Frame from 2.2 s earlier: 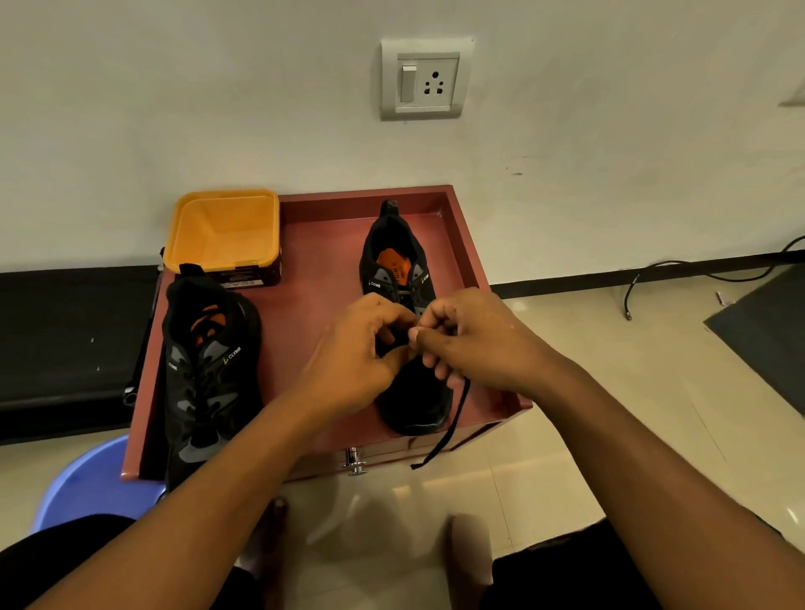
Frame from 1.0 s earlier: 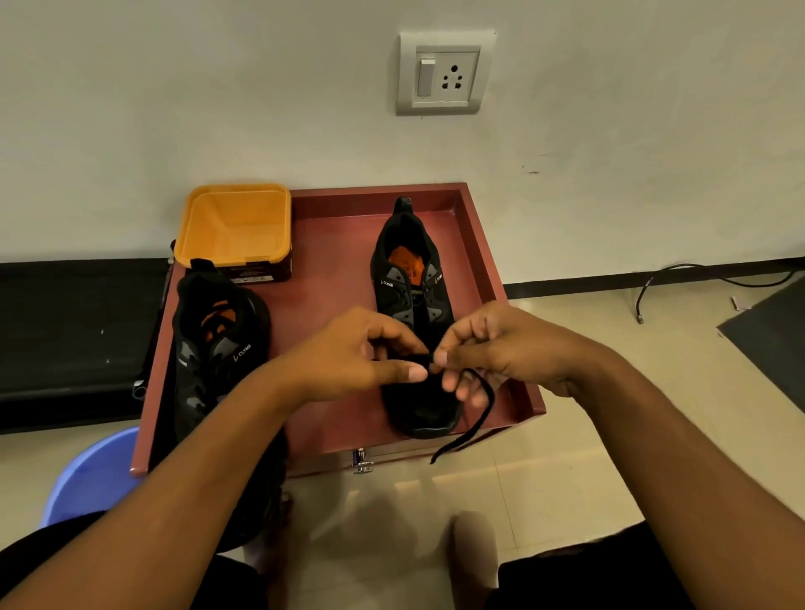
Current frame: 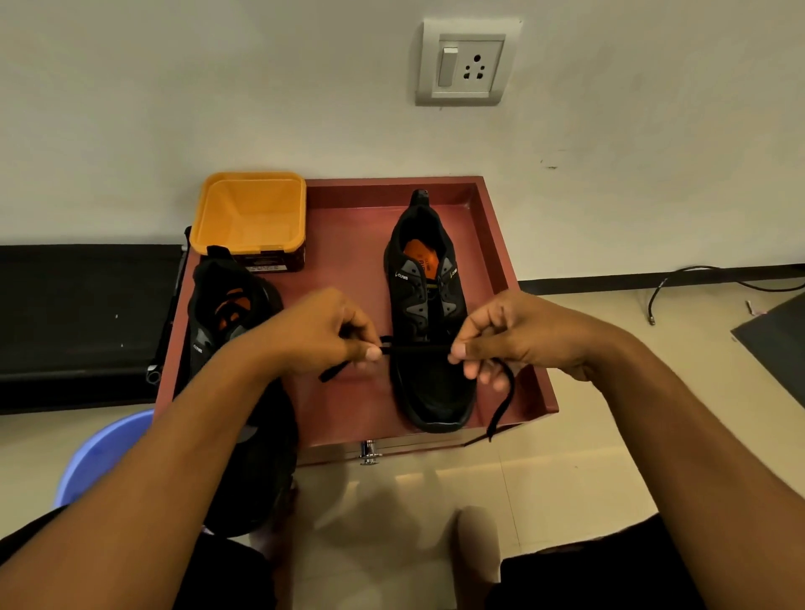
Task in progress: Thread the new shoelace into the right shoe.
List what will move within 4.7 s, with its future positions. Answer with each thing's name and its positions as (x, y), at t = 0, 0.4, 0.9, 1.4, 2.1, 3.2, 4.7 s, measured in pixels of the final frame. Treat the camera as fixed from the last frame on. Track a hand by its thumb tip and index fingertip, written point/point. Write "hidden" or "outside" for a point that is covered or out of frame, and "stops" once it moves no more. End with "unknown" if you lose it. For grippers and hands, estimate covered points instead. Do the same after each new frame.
black sneaker with orange insole: (426, 312) (426, 312) (426, 312) (426, 312) (426, 312) (417, 320) (396, 332)
black shoelace: (421, 350) (421, 349) (427, 352) (364, 367) (369, 346) (415, 332) (366, 364)
left hand: (379, 353)/(377, 359) (380, 365)/(377, 369) (410, 361)/(404, 368) (423, 337)/(417, 342) (381, 303)/(377, 310) (406, 325)/(402, 332) (374, 270)/(401, 323)
right hand: (461, 351)/(455, 359) (464, 348)/(460, 358) (457, 344)/(450, 348) (422, 325)/(423, 319) (427, 281)/(428, 285) (422, 329)/(417, 329) (438, 320)/(436, 333)

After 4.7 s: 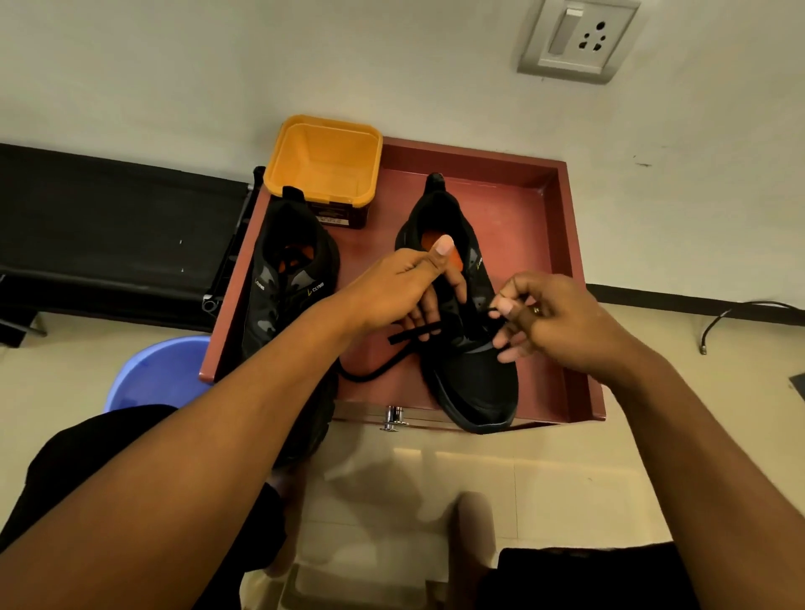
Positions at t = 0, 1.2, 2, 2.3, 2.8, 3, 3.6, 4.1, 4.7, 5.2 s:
black shoelace: (420, 333) (483, 306) (522, 312) (534, 343) (524, 320) (524, 319) (497, 299) (531, 328) stops
left hand: (450, 239)/(464, 299) (458, 228)/(472, 298) (464, 225)/(465, 301) (458, 230)/(458, 304) (461, 237)/(467, 300) (460, 234)/(468, 299) (462, 235)/(468, 299) (463, 239)/(453, 307) (458, 242)/(463, 303) (457, 242)/(461, 306)
right hand: (502, 303)/(497, 316) (495, 307)/(494, 307) (545, 301)/(536, 310) (499, 307)/(509, 318) (512, 302)/(515, 306) (527, 288)/(524, 292) (492, 306)/(495, 296) (544, 285)/(527, 290) (543, 284)/(542, 296) (562, 267)/(555, 273)

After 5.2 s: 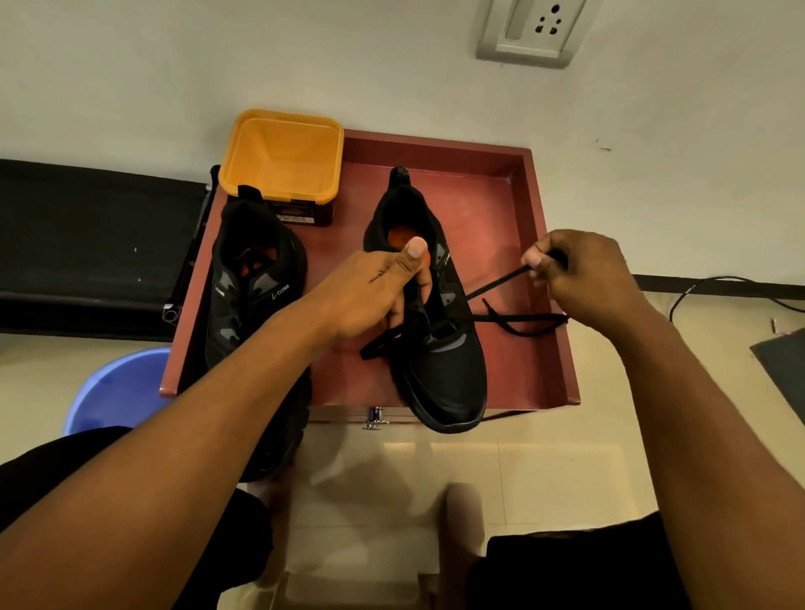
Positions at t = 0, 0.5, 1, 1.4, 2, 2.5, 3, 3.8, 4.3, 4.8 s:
black shoelace: (499, 314) (488, 327) (489, 318) (493, 314) (489, 321) (494, 317) (503, 314) (499, 324) (498, 333) (440, 326)
left hand: (420, 235)/(430, 300) (424, 239)/(434, 295) (430, 241)/(430, 301) (429, 237)/(434, 300) (432, 241)/(433, 301) (434, 241)/(432, 302) (440, 246)/(429, 303) (419, 273)/(404, 295) (427, 321)/(414, 326) (423, 317)/(417, 325)
right hand: (530, 255)/(523, 261) (443, 310)/(448, 304) (472, 292)/(467, 288) (503, 290)/(484, 287) (460, 293)/(462, 297) (481, 277)/(480, 282) (509, 254)/(510, 263) (486, 294)/(471, 288) (454, 306)/(442, 294) (440, 322)/(431, 316)

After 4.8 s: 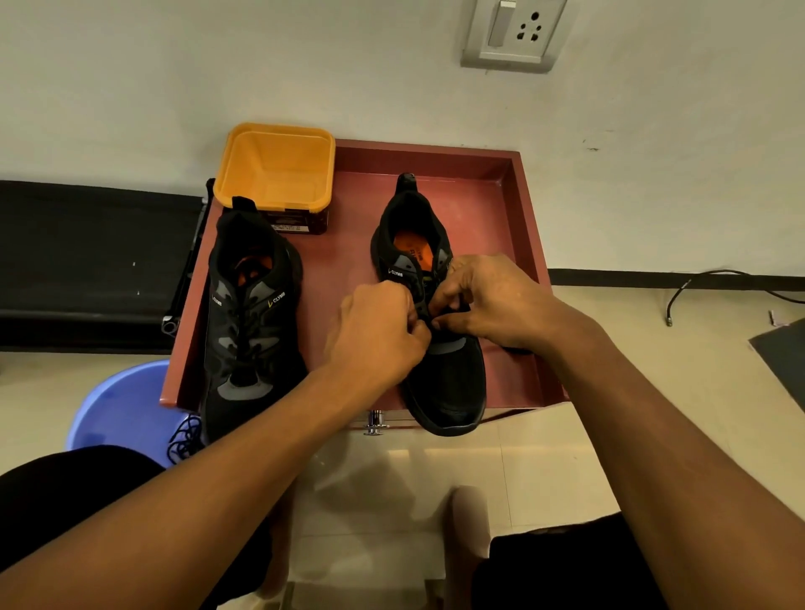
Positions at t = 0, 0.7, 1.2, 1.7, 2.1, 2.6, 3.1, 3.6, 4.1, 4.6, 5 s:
black sneaker with orange insole: (429, 306) (430, 301) (425, 302) (423, 302) (424, 301) (424, 300) (426, 301) (426, 303) (440, 291) stops
black shoelace: (435, 327) (427, 324) (421, 323) (476, 329) (482, 330) (489, 326) (487, 323) (484, 319) (497, 327) (466, 314) (446, 309)
left hand: (418, 319)/(412, 327) (417, 313)/(414, 323) (407, 316)/(411, 324) (406, 322)/(408, 320) (396, 317)/(403, 313) (407, 315)/(430, 290) (416, 312)/(429, 293) (402, 300)/(424, 294) (374, 299)/(429, 271) (435, 312)/(437, 339) (412, 294)/(419, 311)
right hand: (435, 323)/(426, 318) (433, 307)/(445, 319) (426, 304)/(436, 319) (433, 299)/(435, 307) (440, 282)/(441, 301) (448, 290)/(458, 300) (461, 276)/(463, 298) (466, 271)/(469, 300) (488, 290)/(511, 319) (385, 446)/(396, 447) (483, 316)/(476, 292)

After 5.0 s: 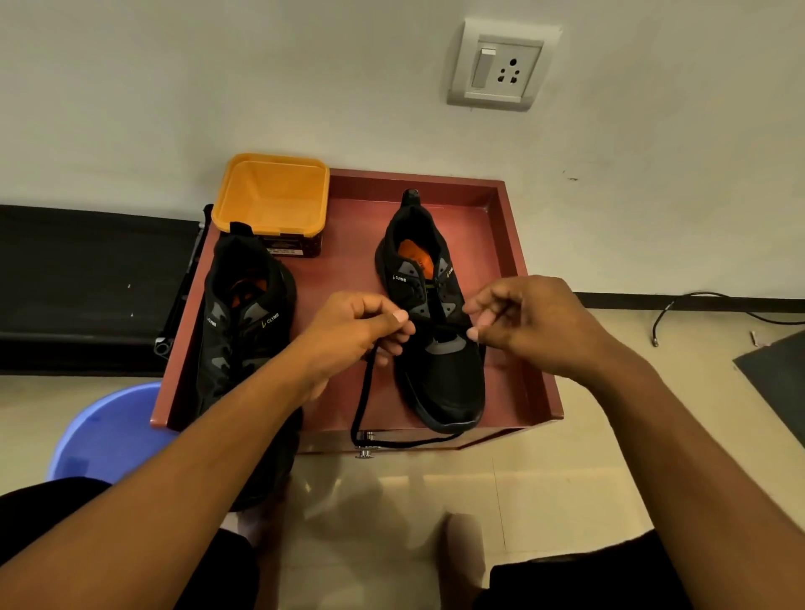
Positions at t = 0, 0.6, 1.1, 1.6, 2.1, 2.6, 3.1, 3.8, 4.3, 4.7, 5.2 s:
black shoelace: (435, 328) (457, 325) (422, 334) (432, 330) (440, 328) (433, 326) (427, 323) (427, 328) stops
left hand: (402, 314)/(409, 331) (417, 318)/(439, 277) (427, 295)/(424, 303) (400, 327)/(399, 336) (399, 332)/(396, 341) (415, 328)/(421, 317) (400, 317)/(406, 322) (416, 329)/(419, 331) (386, 331)/(381, 337) (391, 328)/(389, 334) (399, 331)/(399, 337)
right hand: (471, 335)/(464, 312) (485, 307)/(472, 312) (430, 339)/(425, 342) (464, 329)/(469, 329) (486, 312)/(502, 340) (460, 331)/(449, 331) (457, 320)/(458, 335) (438, 325)/(440, 335) (470, 338)/(470, 345) (468, 333)/(466, 336) (454, 329)/(456, 331)

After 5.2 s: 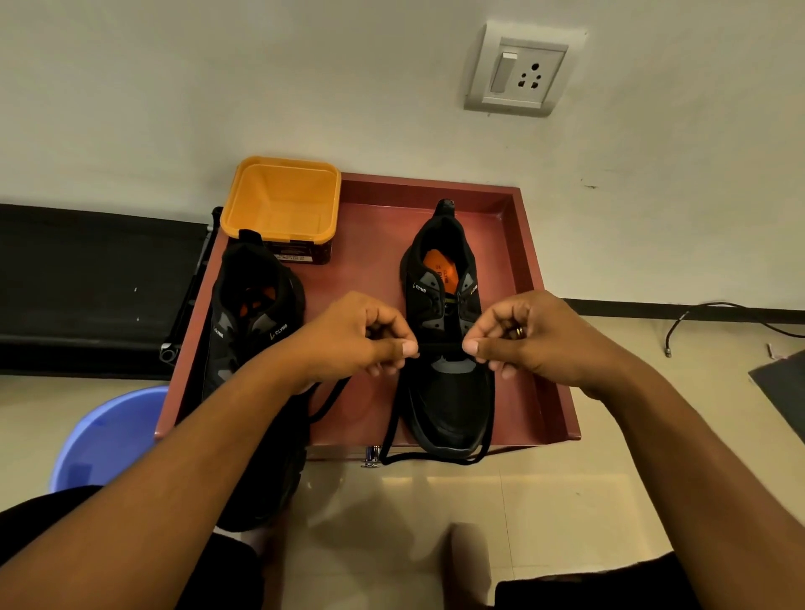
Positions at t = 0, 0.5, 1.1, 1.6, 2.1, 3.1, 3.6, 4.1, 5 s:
black sneaker with orange insole: (447, 327) (447, 327) (447, 327) (447, 327) (447, 327) (435, 334) stops
black shoelace: (440, 348) (432, 348) (434, 338) (436, 330) (436, 335) (427, 338) (465, 326) (449, 330) (477, 329)
left hand: (411, 347)/(411, 353) (397, 350)/(420, 348) (429, 334)/(427, 331) (421, 316)/(417, 322) (418, 330)/(417, 335) (418, 315)/(438, 292) (398, 300)/(434, 310) stops
right hand: (469, 347)/(472, 348) (463, 352)/(456, 342) (443, 334)/(440, 321) (453, 322)/(448, 316) (448, 323)/(443, 319) (443, 332)/(438, 335) (487, 322)/(482, 329) (461, 327)/(463, 330) (498, 324)/(504, 330)

